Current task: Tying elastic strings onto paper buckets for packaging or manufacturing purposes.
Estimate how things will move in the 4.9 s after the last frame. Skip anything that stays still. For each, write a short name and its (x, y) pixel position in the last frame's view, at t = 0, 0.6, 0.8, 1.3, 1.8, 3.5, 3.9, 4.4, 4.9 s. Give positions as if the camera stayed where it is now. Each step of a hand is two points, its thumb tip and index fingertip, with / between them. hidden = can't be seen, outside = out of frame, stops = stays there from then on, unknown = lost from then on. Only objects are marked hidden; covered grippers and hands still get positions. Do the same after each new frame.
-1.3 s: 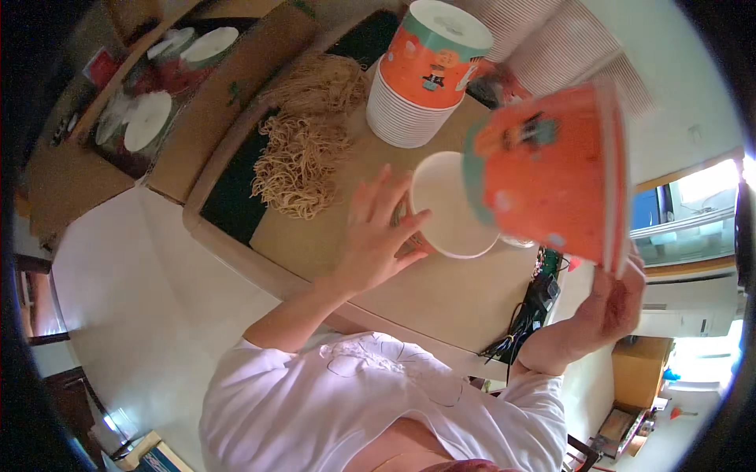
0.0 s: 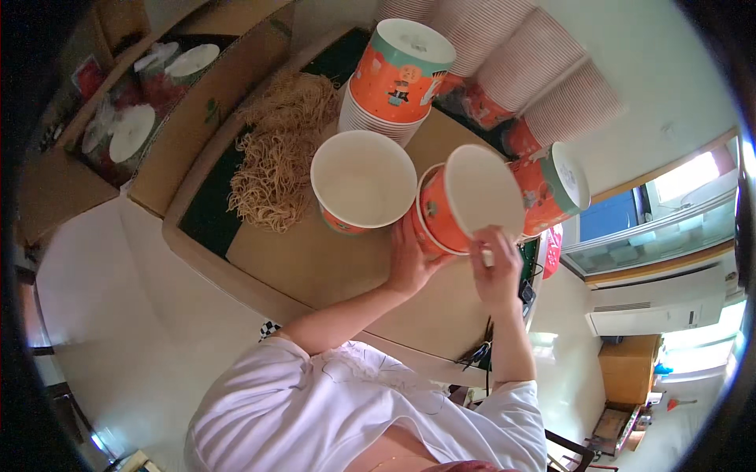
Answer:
orange paper bucket: (428, 219) (452, 204) stops
orange paper bucket: (472, 199) (398, 284) (402, 273) stops
tan elastic string: hidden hidden hidden hidden (229, 145) hidden hidden (429, 310) (427, 311)
left hand: (451, 256)/(412, 202) (272, 245)/(270, 239) (247, 212)/(244, 206) (236, 206)/(235, 200) (206, 100)/(210, 96) (269, 183)/(272, 159) (404, 315)/(421, 303) (433, 305)/(411, 309) (411, 290)/(395, 300)
right hand: (476, 244)/(479, 240) (411, 349)/(407, 340) (404, 339)/(406, 324) (418, 324)/(425, 313) (425, 314)/(437, 303) (664, 416)/(654, 417) (571, 442)/(564, 446) (430, 317)/(434, 317) (423, 315)/(440, 297)

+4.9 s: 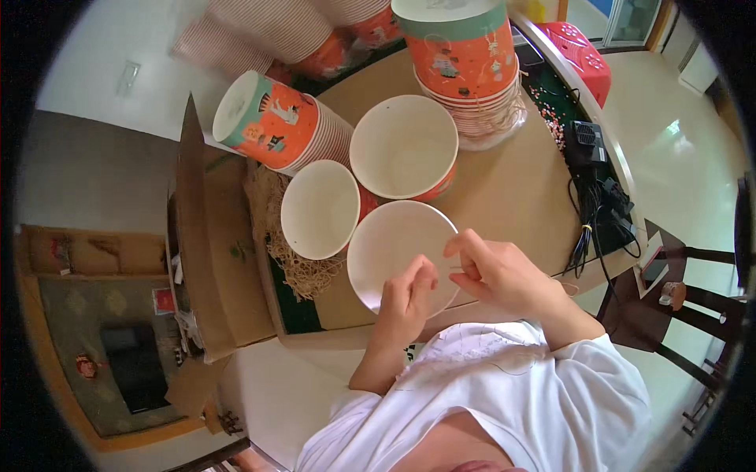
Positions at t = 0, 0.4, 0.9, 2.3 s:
orange paper bucket: (402, 250) (402, 250) (397, 259) (385, 270)
tan elastic string: (458, 269) (456, 269) (532, 264) (443, 268)
left hand: (427, 263)/(428, 279) (440, 269)/(438, 277) (439, 289)/(436, 255) (419, 261)/(431, 266)
right hand: (453, 279)/(452, 252) (457, 277)/(457, 267) (454, 268)/(458, 260) (454, 362)/(431, 355)

